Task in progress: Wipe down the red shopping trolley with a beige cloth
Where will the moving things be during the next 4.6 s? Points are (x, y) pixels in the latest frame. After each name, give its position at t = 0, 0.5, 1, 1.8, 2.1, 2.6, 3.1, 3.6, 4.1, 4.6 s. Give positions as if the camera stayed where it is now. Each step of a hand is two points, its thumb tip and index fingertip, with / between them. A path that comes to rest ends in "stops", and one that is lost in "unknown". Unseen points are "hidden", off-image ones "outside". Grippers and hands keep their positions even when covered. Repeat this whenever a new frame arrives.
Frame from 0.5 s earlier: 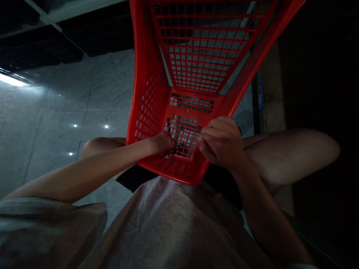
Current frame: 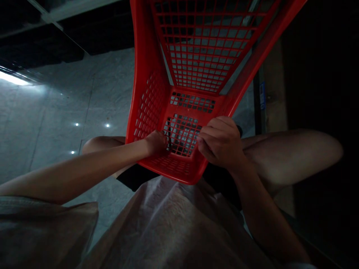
red shopping trolley: (196, 87) (196, 87) (194, 87) (190, 82) (194, 80) (198, 83) (197, 86) (201, 87) (201, 86) (203, 85)
beige cloth: (166, 150) (159, 152) (169, 162) (168, 165) (157, 162) (154, 114) (159, 112) (161, 117) (163, 141) (163, 127)
left hand: (166, 148)/(167, 150) (160, 150)/(161, 155) (160, 160)/(171, 166) (153, 166)/(162, 168) (151, 160)/(152, 169) (153, 116)/(151, 118) (161, 112)/(157, 112) (165, 115)/(163, 115) (165, 134)/(161, 134) (165, 136)/(164, 137)
right hand: (198, 137)/(203, 147) (198, 137)/(203, 146) (200, 137)/(205, 147) (204, 135)/(211, 145) (167, 110)/(173, 114) (173, 135)/(175, 137) (182, 131)/(183, 133) (188, 130)/(186, 133) (193, 129)/(188, 134) (194, 146)/(196, 153)

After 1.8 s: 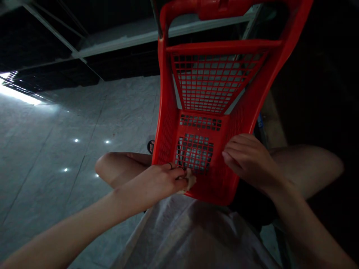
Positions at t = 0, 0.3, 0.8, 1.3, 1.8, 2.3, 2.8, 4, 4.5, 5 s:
red shopping trolley: (206, 108) (210, 108) (209, 108) (207, 110) (210, 111) (210, 111) (213, 111) (206, 114) (199, 115) (201, 119)
beige cloth: (189, 180) (177, 178) (172, 133) (177, 131) (177, 135) (179, 157) (177, 144) hidden hidden hidden
left hand: (175, 181)/(182, 183) (172, 176)/(173, 184) (172, 134)/(169, 136) (179, 131)/(174, 131) (181, 134)/(178, 133) (180, 150)/(176, 151) (179, 153)/(178, 154) (181, 95)/(178, 98) (188, 127)/(188, 121) unknown
right hand: (223, 152)/(227, 161) (189, 130)/(191, 133) (189, 152)/(189, 154) (197, 148)/(197, 150) (203, 147)/(200, 149) (208, 146)/(202, 151) (213, 162)/(213, 169) (212, 158)/(211, 163) (210, 155)/(207, 157) (208, 164)/(205, 167)

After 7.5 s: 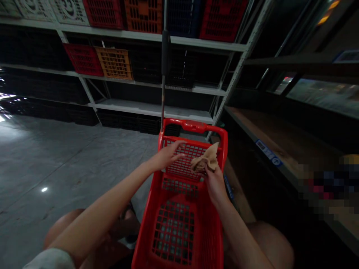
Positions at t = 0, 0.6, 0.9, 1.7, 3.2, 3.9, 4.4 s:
red shopping trolley: (182, 191) (184, 180) (184, 179) (185, 183) stops
beige cloth: (206, 159) hidden hidden (210, 149) (211, 153) (188, 149) (211, 152)
left hand: (183, 156)/(186, 145) (178, 139)/(179, 134) (176, 138)/(177, 133) (178, 139)/(179, 134) (178, 139)/(181, 137) stops

